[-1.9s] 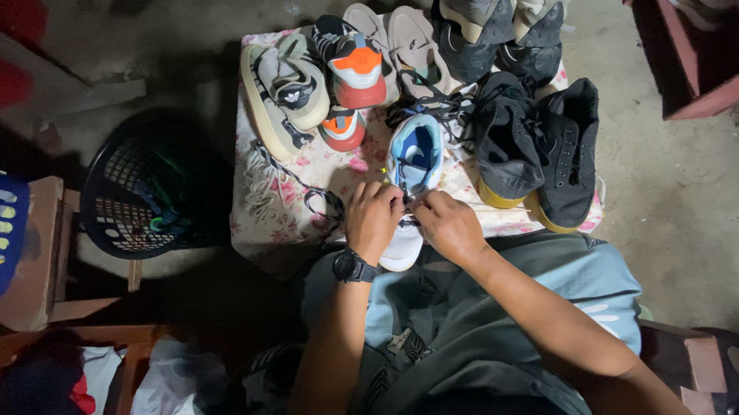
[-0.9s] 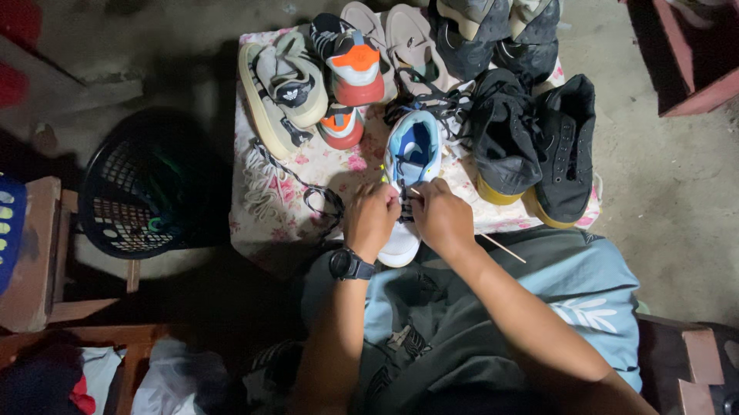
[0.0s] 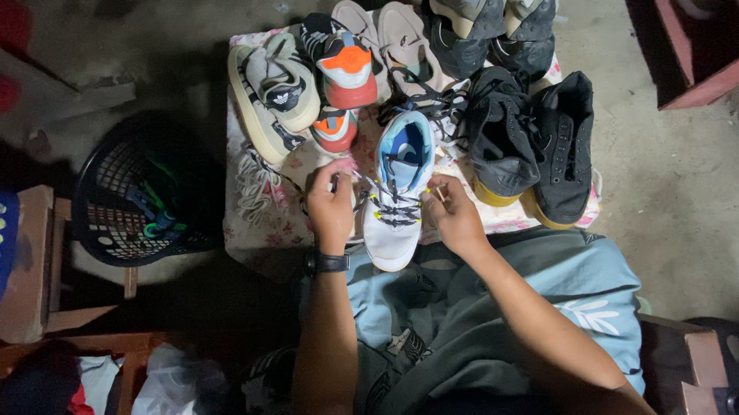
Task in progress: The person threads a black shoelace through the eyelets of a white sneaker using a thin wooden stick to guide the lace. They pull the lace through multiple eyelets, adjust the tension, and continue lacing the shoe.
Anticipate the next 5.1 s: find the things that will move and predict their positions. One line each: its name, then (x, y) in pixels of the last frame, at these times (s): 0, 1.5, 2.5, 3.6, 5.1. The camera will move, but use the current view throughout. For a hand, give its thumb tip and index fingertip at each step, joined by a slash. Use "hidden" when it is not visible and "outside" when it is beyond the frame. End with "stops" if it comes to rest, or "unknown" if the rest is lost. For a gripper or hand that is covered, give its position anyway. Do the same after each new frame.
black patterned shoelace: (395, 209) (409, 203) (412, 204) (424, 180) (414, 197)
thin wooden stick: (441, 196) hidden (490, 252) (468, 232) (485, 232)
left hand: (347, 171)/(347, 163) (359, 196)/(360, 192) (329, 223)/(338, 213) (425, 207)/(433, 193) (394, 191)/(381, 168)
right hand: (424, 198)/(430, 182) (449, 208)/(447, 196) (485, 206)/(481, 213) (450, 232)/(448, 214) (461, 225)/(458, 222)

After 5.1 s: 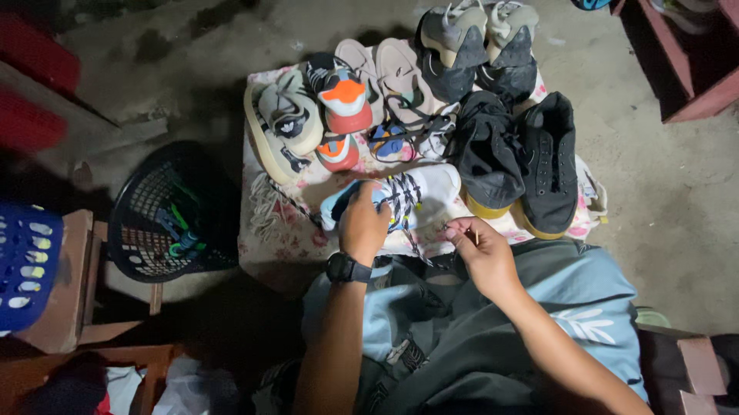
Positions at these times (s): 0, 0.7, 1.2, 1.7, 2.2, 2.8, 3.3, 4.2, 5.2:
white and blue sneaker: (395, 198) (404, 200) (399, 205) (393, 213) (397, 212) (397, 215) (396, 209) stops
black patterned shoelace: (406, 207) (413, 207) (409, 199) (398, 193) (398, 193) (398, 192) (397, 189) (404, 199) (400, 195)
thin wooden stick: (475, 239) (475, 233) (448, 216) (412, 196) (416, 196) (415, 195) (443, 218) hidden hidden
left hand: (387, 202)/(374, 181) (400, 203)/(392, 197) (397, 202)/(390, 195) (389, 200)/(388, 196) (394, 205)/(388, 201) (396, 206)/(391, 201) (391, 203)/(386, 199) (392, 207)/(389, 202) (387, 200)/(387, 196)
right hand: (451, 233)/(449, 229) (451, 226)/(449, 226) (431, 217)/(431, 217) (401, 204)/(401, 200) (405, 206)/(407, 203) (404, 207)/(402, 205) (399, 202)/(401, 197) (418, 212)/(416, 205) (409, 206)/(410, 202)

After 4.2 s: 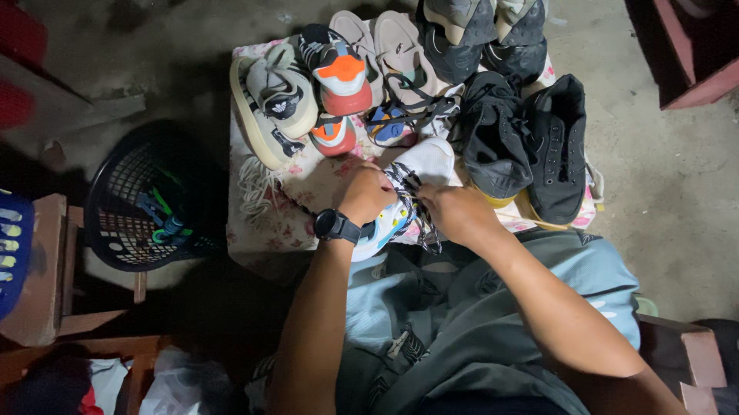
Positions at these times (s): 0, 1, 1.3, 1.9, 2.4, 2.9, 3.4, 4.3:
thin wooden stick: hidden hidden (459, 211) (480, 217) (496, 223) (496, 222) (494, 224) (428, 222)
left hand: (393, 196)/(390, 190) (388, 188)/(389, 184) (386, 186)/(386, 183) (395, 190)/(387, 183) (297, 160)/(286, 150) (284, 180)/(283, 166) (383, 180)/(381, 177) (366, 207)/(371, 190)
right hand: (423, 201)/(420, 194) (413, 195)/(414, 191) (411, 194)/(411, 190) (426, 197)/(422, 191) (441, 197)/(440, 191) (438, 195)/(437, 190) (437, 196)/(437, 191) (420, 232)/(425, 221)

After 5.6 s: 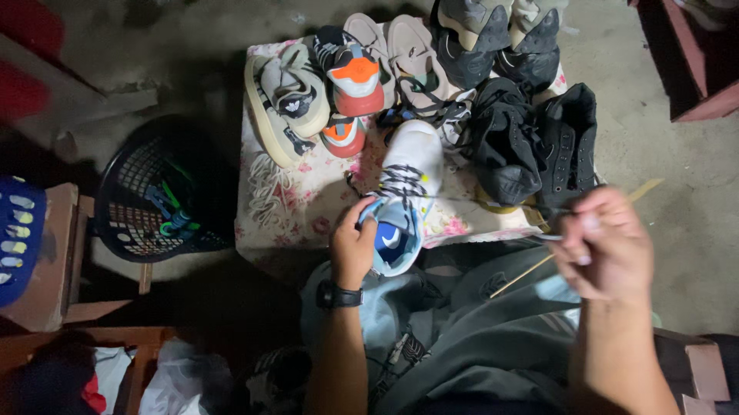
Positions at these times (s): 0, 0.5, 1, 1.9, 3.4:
black patterned shoelace: (409, 188) (411, 187) (414, 189) (421, 201) (412, 192)
thin wooden stick: (572, 241) (586, 232) (573, 237) (502, 253) (429, 232)
left hand: (370, 215)/(372, 197) (364, 202)/(354, 187) (394, 237)/(401, 205) (415, 244)/(422, 248) (405, 234)/(406, 224)
right hand: (594, 217)/(589, 217) (595, 205)/(594, 202) (580, 209)/(576, 203) (503, 213)/(500, 211) (417, 242)/(415, 237)

